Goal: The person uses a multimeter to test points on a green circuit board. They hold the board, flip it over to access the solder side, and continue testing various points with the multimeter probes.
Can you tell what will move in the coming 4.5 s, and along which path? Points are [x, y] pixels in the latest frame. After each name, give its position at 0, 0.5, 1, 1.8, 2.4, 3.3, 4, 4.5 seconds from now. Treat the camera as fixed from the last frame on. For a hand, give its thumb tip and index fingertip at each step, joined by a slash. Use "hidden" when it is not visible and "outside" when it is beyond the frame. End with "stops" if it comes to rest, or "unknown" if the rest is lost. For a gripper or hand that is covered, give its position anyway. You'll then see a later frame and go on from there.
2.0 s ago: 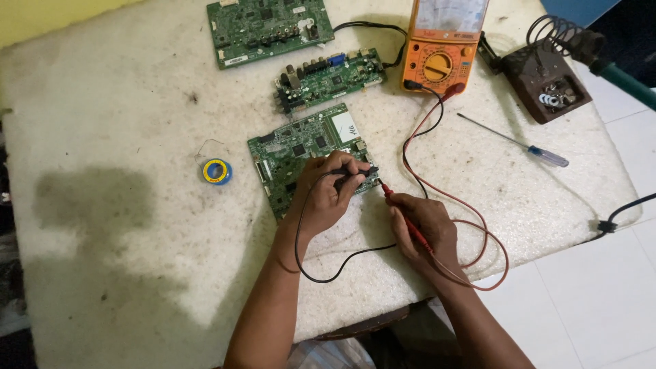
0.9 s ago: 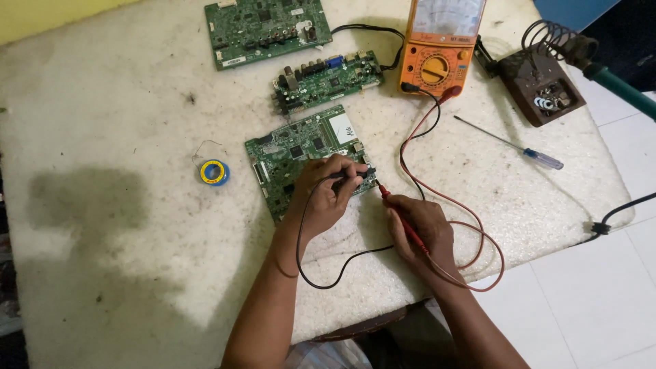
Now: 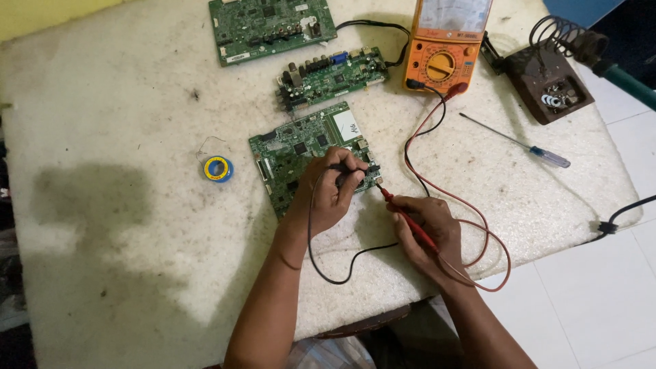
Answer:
right hand: [396, 214]/[392, 200] [389, 213]/[389, 197] [391, 212]/[390, 197] [383, 205]/[387, 193] [386, 210]/[382, 193] [385, 211]/[380, 198] [390, 213]/[382, 201] [391, 213]/[381, 202]

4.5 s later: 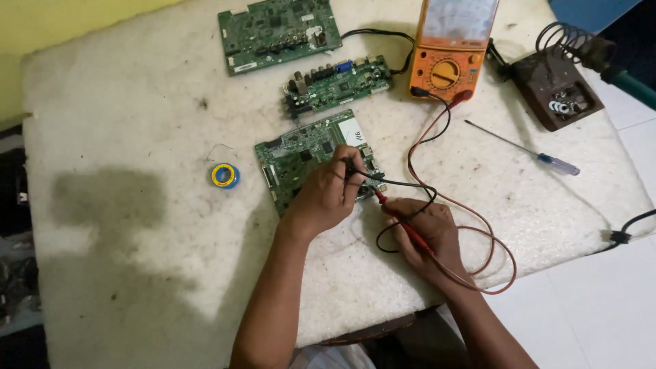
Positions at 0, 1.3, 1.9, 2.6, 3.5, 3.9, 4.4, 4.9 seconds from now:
red multimeter probe: [405, 225] [406, 213] [404, 211] [405, 210] [405, 212] [405, 211] [406, 216] [405, 211]
left hand: [359, 168]/[361, 162] [358, 170]/[349, 169] stops
right hand: [394, 220]/[384, 210] [392, 205]/[384, 191] [388, 201]/[385, 191] [388, 202]/[387, 188] [384, 203]/[385, 190] [386, 202]/[387, 189] [391, 204]/[388, 196] [388, 202]/[387, 190]

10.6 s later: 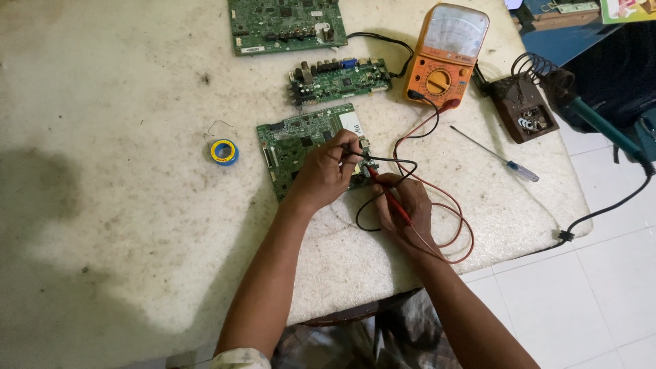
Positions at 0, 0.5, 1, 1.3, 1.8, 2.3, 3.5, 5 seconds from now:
red multimeter probe: [392, 198] [392, 197] [392, 197] [391, 195] [392, 195] [392, 195] [393, 195] [387, 137]
black multimeter probe: [347, 151] [347, 151] [347, 151] [345, 149] [346, 149] [345, 149] [346, 150] [269, 135]
left hand: [356, 153]/[356, 151] [356, 152]/[356, 151] [355, 152]/[357, 151] [354, 152]/[354, 150] [353, 151]/[354, 148] [354, 150]/[355, 148] [357, 151]/[356, 148] [270, 138]/[267, 132]
right hand: [374, 191]/[377, 181] [377, 186]/[379, 177] [375, 186]/[378, 177] [375, 185]/[376, 175] [374, 185]/[376, 175] [373, 184]/[376, 175] [374, 184]/[375, 175] [369, 134]/[370, 125]

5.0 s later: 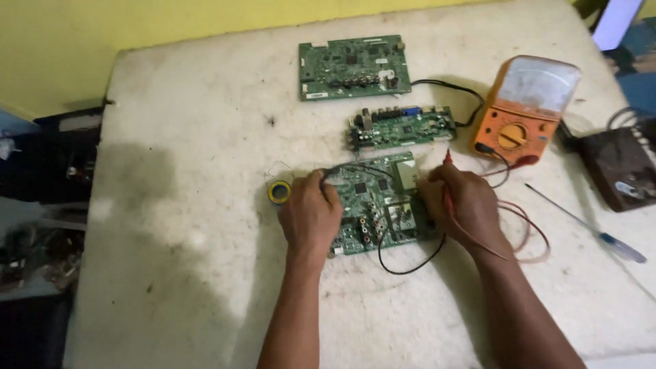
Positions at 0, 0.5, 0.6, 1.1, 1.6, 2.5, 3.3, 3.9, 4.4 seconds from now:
green circuit board with white label: [374, 203] [374, 201] [377, 201] [385, 165] [393, 126] [374, 126] [396, 149] [393, 138] [416, 111]
red multimeter probe: [448, 192] [449, 191] [456, 192] [468, 176] [479, 140] [457, 147] [476, 151] [487, 124] [503, 125]
black multimeter probe: [325, 179] [314, 188] [300, 186] [303, 172] [310, 189] [315, 151] [313, 155] [311, 160] [320, 169]
left hand: [325, 183]/[323, 176] [327, 186]/[320, 175] [326, 183]/[308, 167] [322, 156]/[314, 149] [307, 162]/[314, 146] [328, 159]/[328, 140] [340, 156]/[340, 142] [336, 149]/[337, 138] [334, 171]/[332, 132]
right hand: [428, 187]/[430, 177] [415, 192]/[427, 181] [416, 193]/[435, 181] [440, 157]/[436, 151] [449, 115]/[446, 109] [428, 144]/[436, 118] [453, 139]/[461, 108] [460, 119]/[444, 90] [474, 113]/[472, 81]

